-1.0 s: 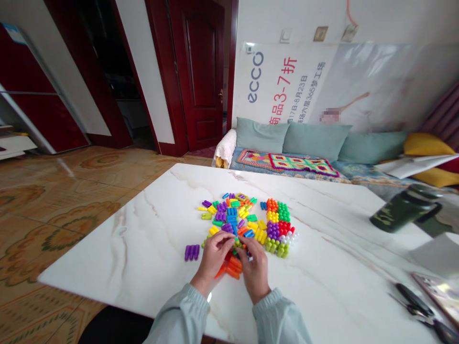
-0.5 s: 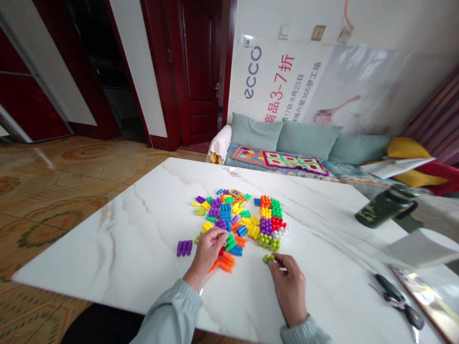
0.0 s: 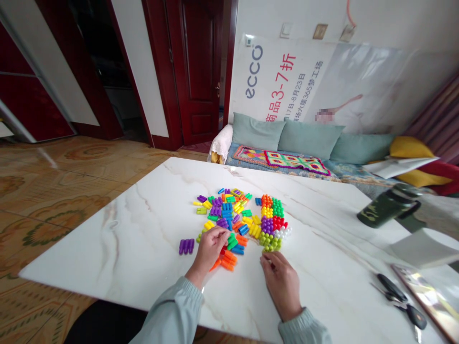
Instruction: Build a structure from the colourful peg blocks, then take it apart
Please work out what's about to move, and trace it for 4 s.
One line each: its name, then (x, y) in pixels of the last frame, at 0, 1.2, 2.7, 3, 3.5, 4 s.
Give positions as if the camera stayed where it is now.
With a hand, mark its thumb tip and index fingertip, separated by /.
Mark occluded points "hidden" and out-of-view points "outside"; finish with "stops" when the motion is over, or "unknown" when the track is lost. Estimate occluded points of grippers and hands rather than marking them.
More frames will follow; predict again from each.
lime green peg block: hidden (206, 208) (234, 229) (259, 231) (279, 252) (277, 251)
left hand: (230, 233)/(231, 237) (207, 215)/(212, 208) (229, 231)/(235, 223) (233, 236)/(238, 226) (235, 236)/(238, 233) (234, 234)/(239, 234)
right hand: (265, 258)/(262, 257) (235, 231)/(232, 237) (238, 233)/(234, 227) (258, 234)/(259, 228) (283, 255)/(281, 251) (239, 245)/(235, 243)

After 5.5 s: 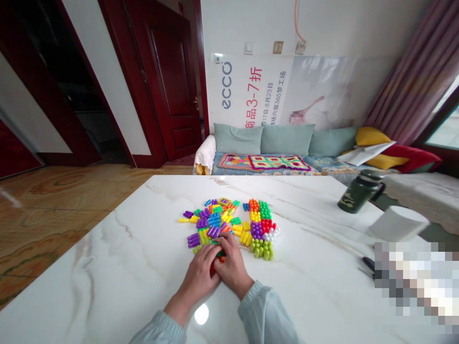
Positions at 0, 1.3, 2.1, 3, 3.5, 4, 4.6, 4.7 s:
left hand: (215, 265)/(224, 247) (207, 255)/(214, 240) (218, 279)/(216, 251) (212, 255)/(216, 245) (212, 241)/(213, 233) (212, 244)/(206, 232) stops
right hand: (220, 260)/(212, 240) (215, 258)/(212, 236) (222, 287)/(222, 249) (224, 259)/(219, 246) (224, 253)/(224, 237) (222, 254)/(220, 248) (260, 203)/(269, 199) (256, 204)/(266, 199)

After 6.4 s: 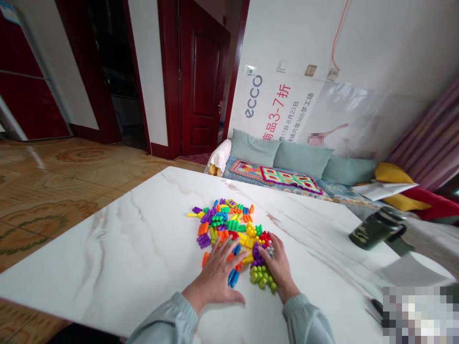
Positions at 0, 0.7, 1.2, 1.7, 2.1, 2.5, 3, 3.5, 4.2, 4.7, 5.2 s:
pile of colourful peg blocks: (231, 233) (222, 232) (222, 238) (219, 236) (211, 239) (207, 242) (207, 239) (196, 231) (185, 226) (182, 221) (183, 220)
left hand: (244, 304)/(247, 252) (209, 242)/(213, 233) (216, 235)/(212, 217) (207, 230)/(199, 214) (207, 232)/(196, 213) (198, 224)/(189, 213) (230, 325)/(231, 260) (190, 282)/(203, 247) (232, 244)/(236, 227) (234, 221)/(232, 212) (223, 217)/(224, 213)
right hand: (260, 247)/(267, 234) (245, 221)/(246, 214) (231, 225)/(233, 216) (241, 200)/(240, 198) (219, 200)/(215, 202) (221, 196)/(216, 194) (243, 311)/(255, 258) (202, 267)/(217, 234) (247, 233)/(249, 228) (244, 235)/(247, 229) (243, 235)/(246, 229)

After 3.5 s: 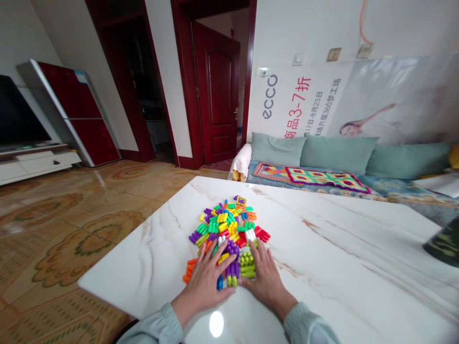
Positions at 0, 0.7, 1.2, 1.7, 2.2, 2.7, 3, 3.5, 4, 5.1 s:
pile of colourful peg blocks: (228, 239) (218, 233) (213, 228) (214, 228) (221, 234) (216, 236) (216, 234) (216, 234) (219, 239) (257, 257)
left hand: (229, 291)/(237, 255) (267, 253)/(269, 235) (265, 228)/(262, 218) (254, 223)/(254, 219) (227, 225)/(228, 218) (198, 285)/(185, 257) (189, 253)/(184, 235) (194, 213)/(196, 209) (205, 217)/(204, 211) (254, 224)/(252, 216)
right hand: (238, 275)/(249, 242) (282, 241)/(283, 236) (278, 243)/(280, 236) (277, 243)/(279, 236) (275, 242)/(277, 237) (221, 273)/(235, 245) (249, 251)/(260, 235) (252, 205)/(254, 200) (227, 205)/(230, 201) (270, 220)/(264, 218)

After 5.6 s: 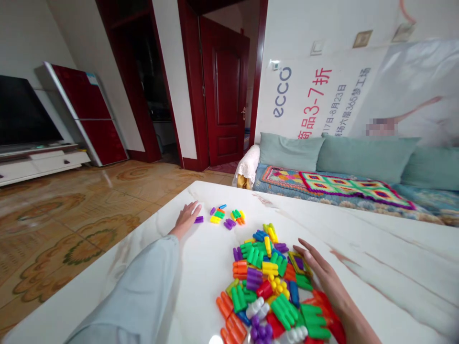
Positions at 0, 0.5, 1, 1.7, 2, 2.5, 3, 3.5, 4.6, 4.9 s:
pile of colourful peg blocks: (267, 287) (267, 287) (267, 290) (268, 310) stops
yellow-green peg block piece: hidden hidden hidden (276, 233) (274, 233) (287, 289) (305, 335) outside outside hidden
left hand: (203, 206)/(201, 202) (247, 216)/(250, 215) (272, 243)/(274, 234) outside/(247, 326) outside/(248, 319) outside/(250, 322) outside/(250, 321) outside/(246, 337) outside outside
right hand: (304, 249)/(297, 238) (303, 250)/(297, 240) (295, 252)/(291, 240) (280, 239)/(273, 226) (279, 240)/(272, 229) (278, 296)/(281, 260) (296, 337)/(289, 307) outside outside (320, 342)/(316, 308)

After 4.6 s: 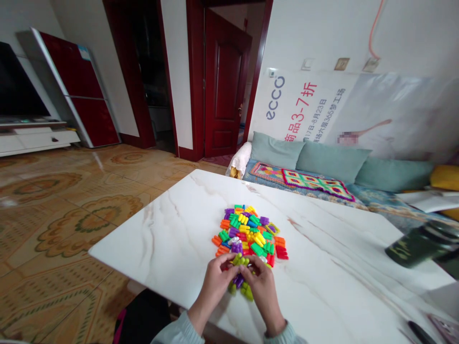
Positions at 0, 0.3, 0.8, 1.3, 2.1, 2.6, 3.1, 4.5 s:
lime green square block frame: (273, 228) (273, 228) (273, 228) (273, 228) (271, 224) (266, 226) (258, 223) (244, 230)
left hand: (241, 263)/(239, 254) (240, 282)/(233, 250) (235, 283)/(229, 244) (233, 280)/(229, 244) (234, 281)/(229, 244) (232, 279)/(229, 244) (233, 279)/(229, 244) (237, 274)/(230, 244)
right hand: (239, 262)/(241, 259) (266, 244)/(269, 235) (271, 239)/(276, 234) (271, 237)/(273, 235) (266, 227)/(270, 221) (270, 220)/(264, 224) (258, 221)/(258, 225) (267, 214)/(266, 226)

